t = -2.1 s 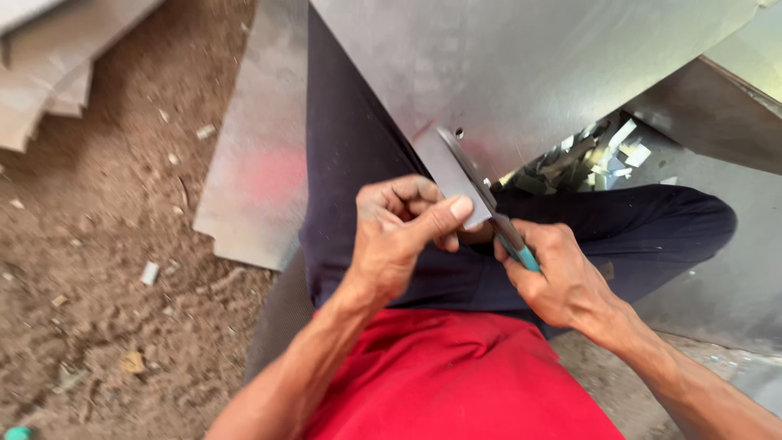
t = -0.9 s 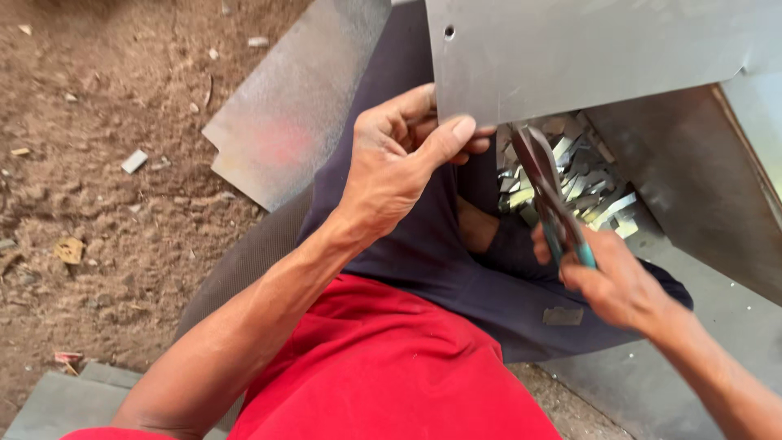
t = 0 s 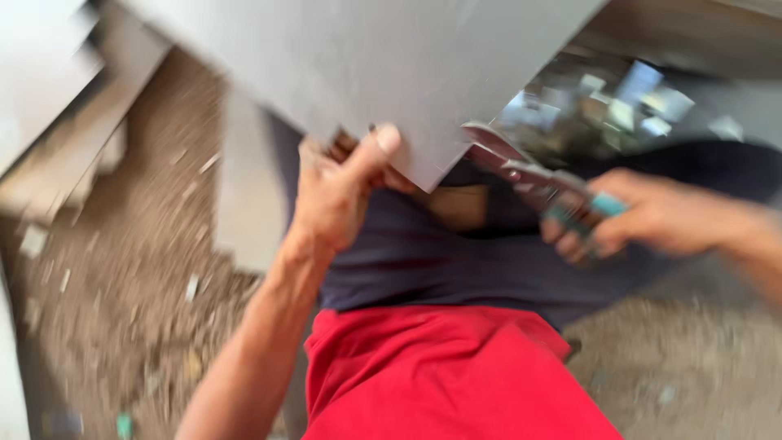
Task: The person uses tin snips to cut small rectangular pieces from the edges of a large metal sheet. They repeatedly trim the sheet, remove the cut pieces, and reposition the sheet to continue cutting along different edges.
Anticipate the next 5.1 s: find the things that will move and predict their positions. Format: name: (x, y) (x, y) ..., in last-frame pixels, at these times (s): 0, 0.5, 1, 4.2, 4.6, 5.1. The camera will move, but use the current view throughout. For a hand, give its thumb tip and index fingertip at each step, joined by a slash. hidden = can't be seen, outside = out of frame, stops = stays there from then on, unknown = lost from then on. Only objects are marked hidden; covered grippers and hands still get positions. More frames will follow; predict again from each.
tin snips with teal handles: (544, 186) (573, 232) (565, 230) (473, 308) stops
large metal sheet: (385, 61) (542, 56) (529, 61) outside outside (576, 44)
small brown notched template plate: (592, 248) (592, 248) (592, 248) (592, 248) (592, 248) (576, 271)
left hand: (391, 132)/(398, 136) (627, 160)/(617, 162) (611, 163)/(604, 163) (551, 108)/(541, 138) (512, 110)/(493, 149) (615, 184)/(725, 192)
right hand: (589, 253)/(540, 237) (538, 293)/(526, 245) (542, 277)/(528, 255) (662, 283)/(659, 279) (703, 251)/(703, 241) (583, 285)/(595, 271)

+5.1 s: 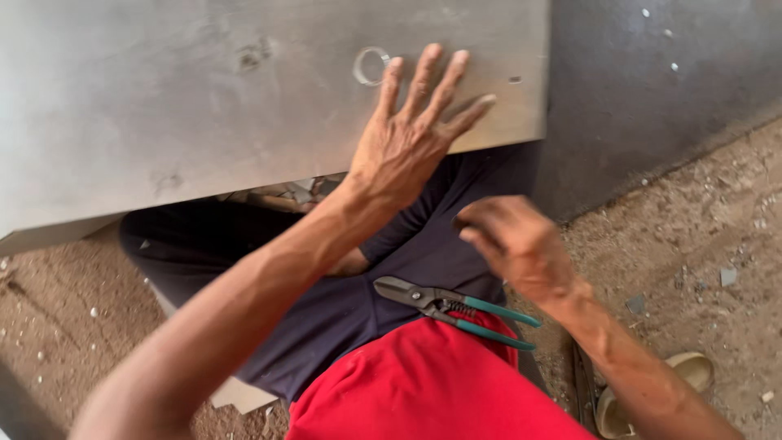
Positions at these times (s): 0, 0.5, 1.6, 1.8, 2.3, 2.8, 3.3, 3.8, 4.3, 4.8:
tin snips with teal handles: (446, 306) (446, 306) (446, 306) (446, 306) (446, 306) (525, 300) (424, 213) (440, 197) (471, 223) (466, 229)
large metal sheet: (257, 92) (310, 91) (330, 88) (341, 96) (340, 107) (295, 153) (251, 188) (261, 183) (320, 133) (338, 141)
small brown notched template plate: (464, 225) (539, 157) (553, 145) (539, 151) (506, 168) stops
left hand: (426, 138)/(497, 84) (430, 143)/(482, 106) (438, 138)/(492, 102) (456, 138)/(509, 98) (497, 221)/(497, 179) (314, 209)/(315, 189) (302, 242)/(305, 255) (266, 227)/(278, 211) (429, 149)/(435, 144) (433, 150)/(435, 147)
right hand: (463, 236)/(469, 217) (548, 164)/(555, 156) (563, 165)/(569, 155) (499, 147)/(501, 153) (514, 243)/(522, 218) (533, 311)/(525, 304) (475, 256)/(451, 235) (503, 234)/(497, 227) (451, 306)/(431, 257) (444, 292)/(428, 261)

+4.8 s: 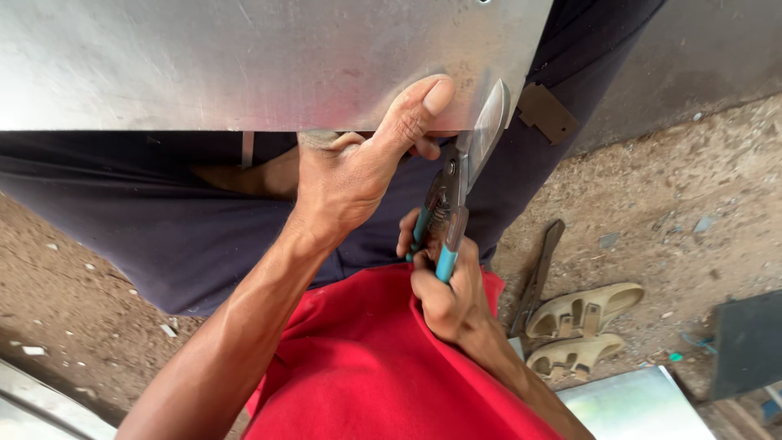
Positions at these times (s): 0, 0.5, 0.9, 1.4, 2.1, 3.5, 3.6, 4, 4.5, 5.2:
tin snips with teal handles: (455, 189) (427, 191) (420, 184) (553, 213) (465, 128) (345, 170) (336, 169) (363, 174) (441, 200) (434, 181)
large metal sheet: (269, 61) (249, 56) (215, 71) outside outside (203, 36) (200, 36) (217, 45) (123, 28) (124, 17)
thin narrow metal sliver: hidden hidden hidden hidden hidden (253, 161) (254, 160) (263, 184) (353, 114) (390, 54)
left hand: (433, 100)/(434, 83) (410, 127)/(413, 120) (398, 160)/(398, 154) (362, 70)/(376, 57) (456, 37)/(451, 17) (263, 167)/(237, 127) (267, 172)/(246, 136) (277, 193)/(266, 153) (324, 91)/(335, 73) (393, 84)/(384, 65)
right hand: (422, 276)/(403, 232) (407, 250)/(393, 229) (409, 241)/(412, 231) (496, 268)/(485, 247) (398, 219)/(384, 201) (500, 168)/(487, 142) (488, 169)/(501, 158) (507, 180)/(509, 168) (473, 265)/(445, 227) (444, 256)/(431, 245)

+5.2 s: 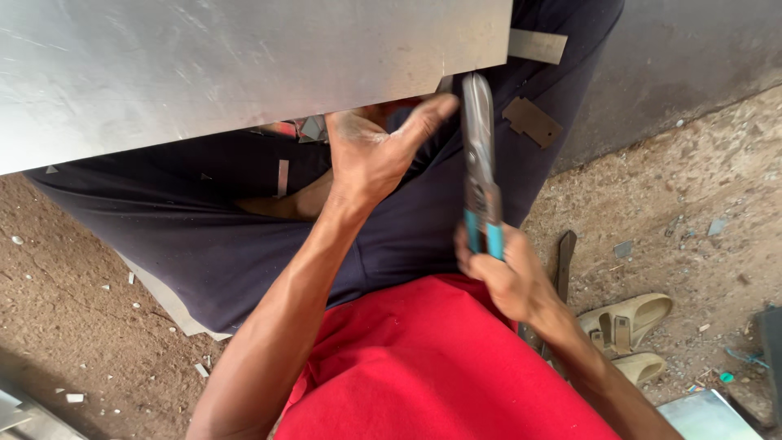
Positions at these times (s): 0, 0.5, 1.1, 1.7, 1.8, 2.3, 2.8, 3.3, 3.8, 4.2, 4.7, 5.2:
tin snips with teal handles: (481, 181) (521, 210) (497, 222) (494, 130) (502, 127) (457, 138) (466, 124) (523, 194) (684, 20) (371, 177) (299, 170) (344, 148)
large metal sheet: (244, 61) (238, 54) (243, 43) (295, 37) (286, 37) (246, 46) (247, 41) (301, 51) (247, 26) (94, 200) (83, 220) (116, 175)
thin narrow metal sliver: (444, 86) (436, 105) (429, 126) hidden hidden hidden hidden hidden hidden hidden hidden hidden
left hand: (445, 108)/(434, 96) (385, 149)/(374, 121) (192, 106)/(225, 105) (360, 72)/(388, 79) (360, 69)/(389, 73) (389, 41)/(399, 32) (439, 46)/(442, 34) (478, 53)/(478, 42) outside (132, 208)/(149, 192) (106, 231)/(137, 199) (197, 167)/(215, 149)
right hand: (478, 263)/(464, 255) (513, 269)/(512, 268) (502, 271)/(497, 268) (528, 200)/(510, 183) (534, 183)/(516, 171) (434, 218)/(411, 187) (420, 194)/(424, 190) (510, 267)/(491, 255) (672, 53)/(666, 66) (415, 231)/(398, 220) (348, 217)/(335, 206) (388, 228)/(373, 209)

